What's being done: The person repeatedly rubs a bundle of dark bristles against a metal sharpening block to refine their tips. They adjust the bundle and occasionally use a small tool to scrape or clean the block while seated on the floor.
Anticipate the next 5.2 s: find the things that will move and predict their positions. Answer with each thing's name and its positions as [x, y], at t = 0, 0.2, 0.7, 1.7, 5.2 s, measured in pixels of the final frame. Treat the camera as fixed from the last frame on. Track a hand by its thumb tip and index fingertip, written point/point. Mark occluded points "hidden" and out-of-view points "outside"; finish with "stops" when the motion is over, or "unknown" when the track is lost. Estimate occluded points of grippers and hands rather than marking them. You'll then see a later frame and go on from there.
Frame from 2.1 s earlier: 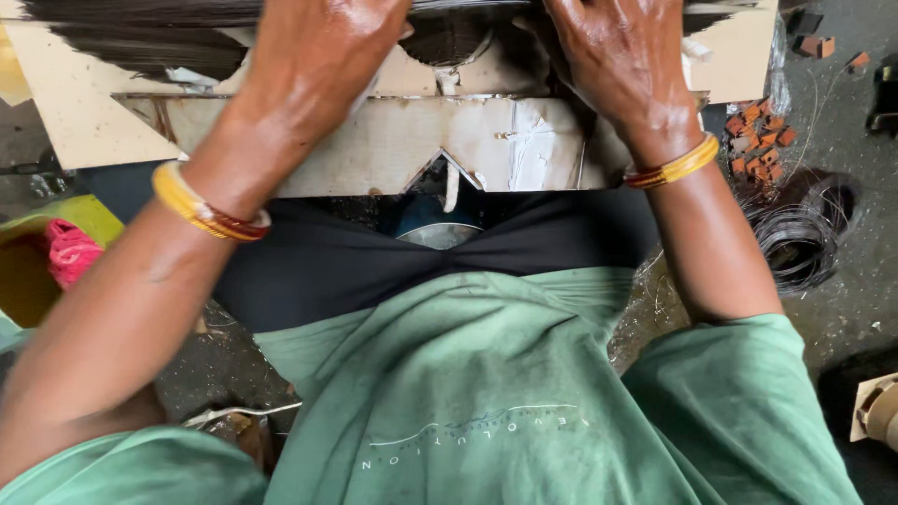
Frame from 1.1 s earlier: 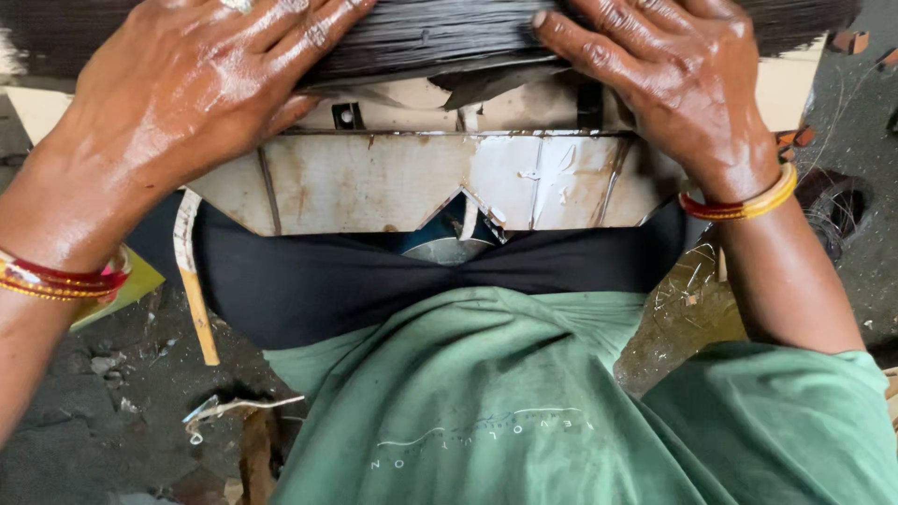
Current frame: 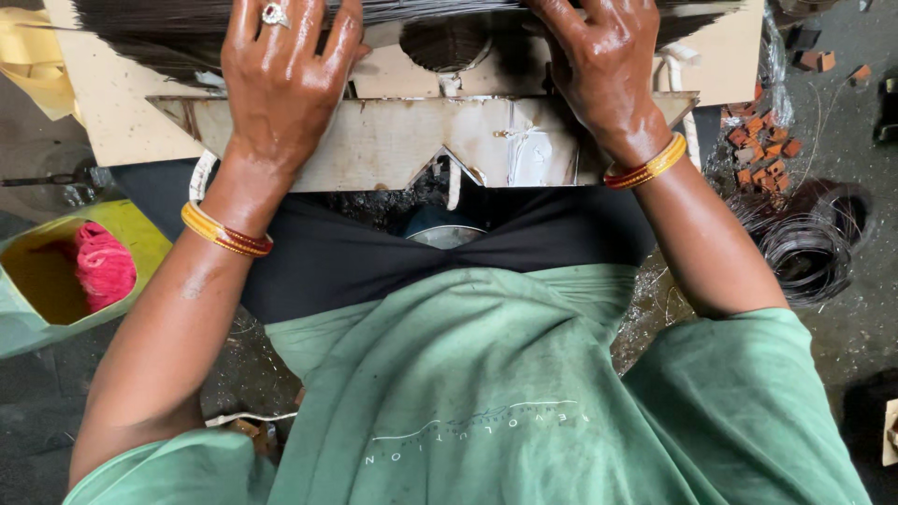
thin notched metal sheet: [443, 11] [447, 7] [478, 78] [453, 112] [355, 32]
left hand: [338, 43]/[336, 13] [352, 39]/[338, 6] [408, 91]/[378, 53] [437, 169]/[417, 75] [64, 69]/[57, 70]
right hand: [566, 38]/[534, 4] [576, 40]/outside [620, 66]/[617, 26] [483, 171]/[502, 70] unknown

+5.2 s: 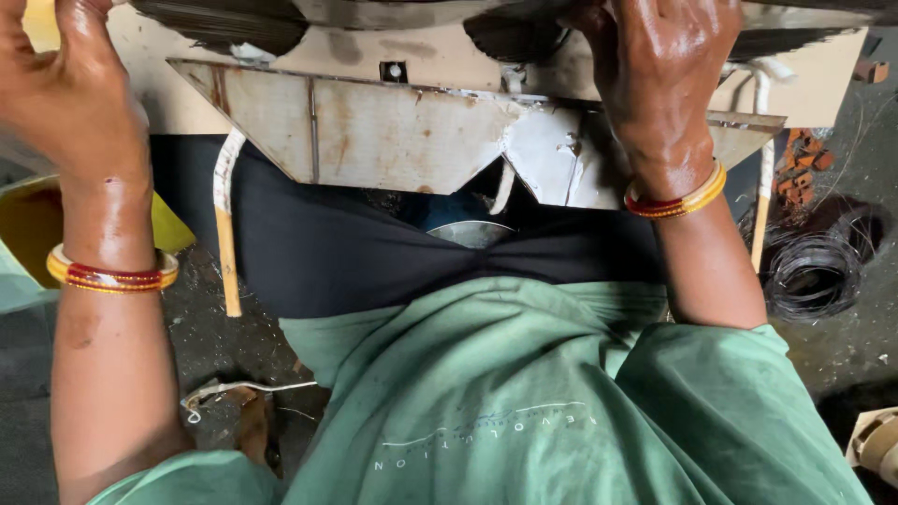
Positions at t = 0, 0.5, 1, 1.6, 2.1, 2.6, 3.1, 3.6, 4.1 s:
black-handled knife: hidden hidden hidden outside outside hidden hidden outside [794, 106]
thin notched metal sheet: [414, 14] [456, 12] [522, 9] [577, 17] [569, 9] outside [577, 8] hidden hidden

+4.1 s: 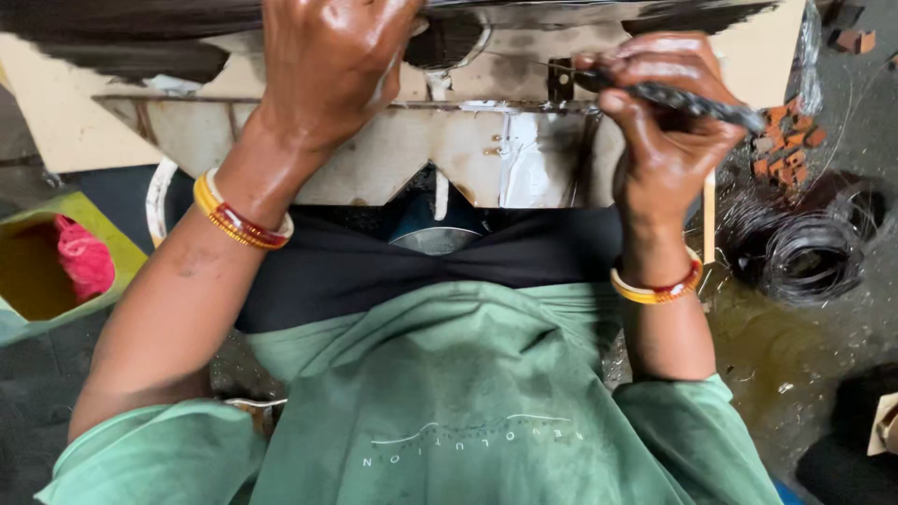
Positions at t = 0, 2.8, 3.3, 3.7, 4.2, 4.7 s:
black-handled knife: [666, 95] hidden outside hidden hidden hidden
right hand: [600, 78]/[625, 70] [599, 13]/outside [623, 48]/[577, 20] [591, 57]/outside [472, 197]/[486, 91] [476, 191]/[487, 94]

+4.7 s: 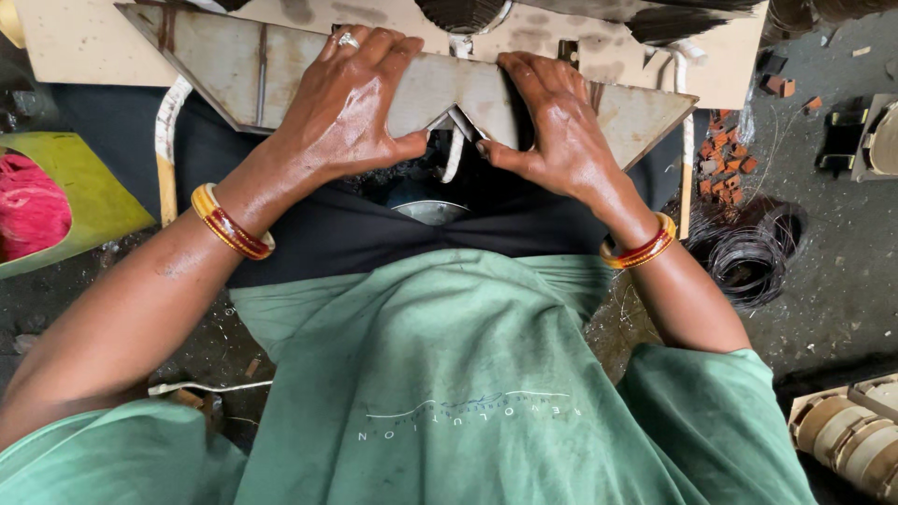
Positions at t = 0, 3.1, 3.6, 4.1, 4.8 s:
left hand: [421, 133]/[415, 40] outside outside outside outside

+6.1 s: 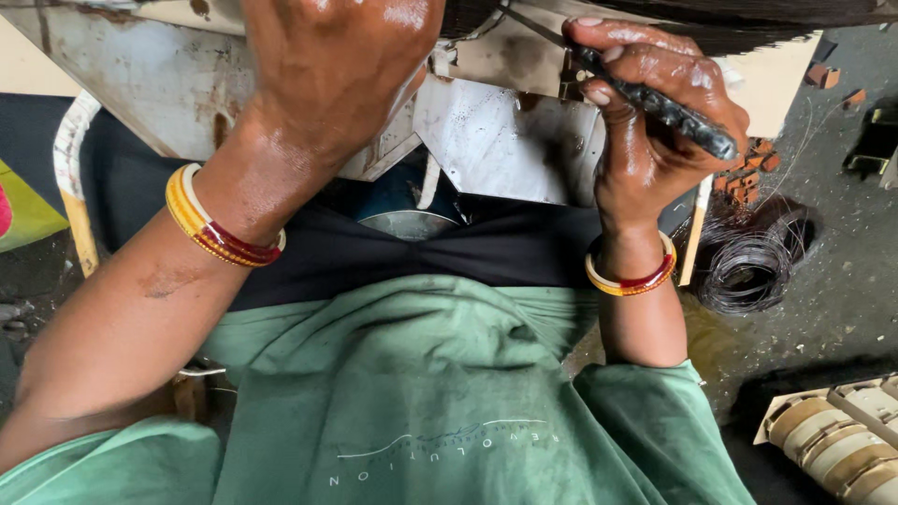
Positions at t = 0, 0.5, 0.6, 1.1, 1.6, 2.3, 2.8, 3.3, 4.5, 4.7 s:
black-handled knife: [638, 93] [631, 65] [612, 79] [623, 92] [621, 105] hidden hidden outside hidden hidden
stack of notched metal sheets: [424, 112] [424, 112] [424, 112] [424, 112] [424, 112] [424, 112] [424, 112] [424, 112] [424, 99] [431, 95]
right hand: [595, 65]/[617, 73] [590, 37]/[590, 45] [599, 44]/[579, 46] [577, 55]/[564, 57] [585, 110]/[568, 82] unknown

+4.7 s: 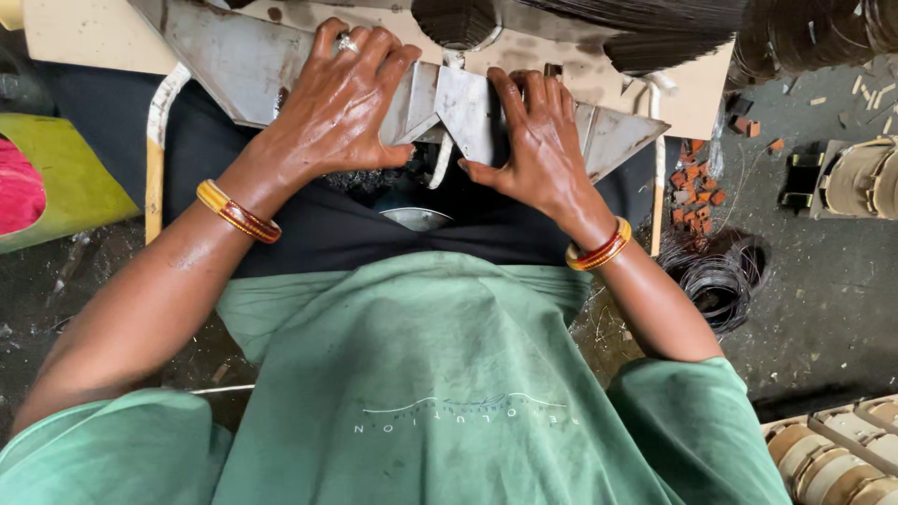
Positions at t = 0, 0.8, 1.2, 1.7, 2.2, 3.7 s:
stack of notched metal sheets: [438, 95] [444, 98] [450, 99] [458, 89] [458, 102] [445, 83]
thin notched metal sheet: hidden [444, 95] [449, 96] [458, 86] [459, 99] [451, 122]
left hand: [407, 149]/[413, 46] [415, 156]/[412, 54] [424, 151]/[412, 42] [420, 144]/[418, 22] [418, 161]/[424, 47] [404, 129]/[424, 75]
right hand: [467, 168]/[496, 66] [486, 169]/[499, 76] [494, 170]/[504, 81] [494, 167]/[518, 71] [482, 175]/[523, 79] [504, 150]/[542, 90]

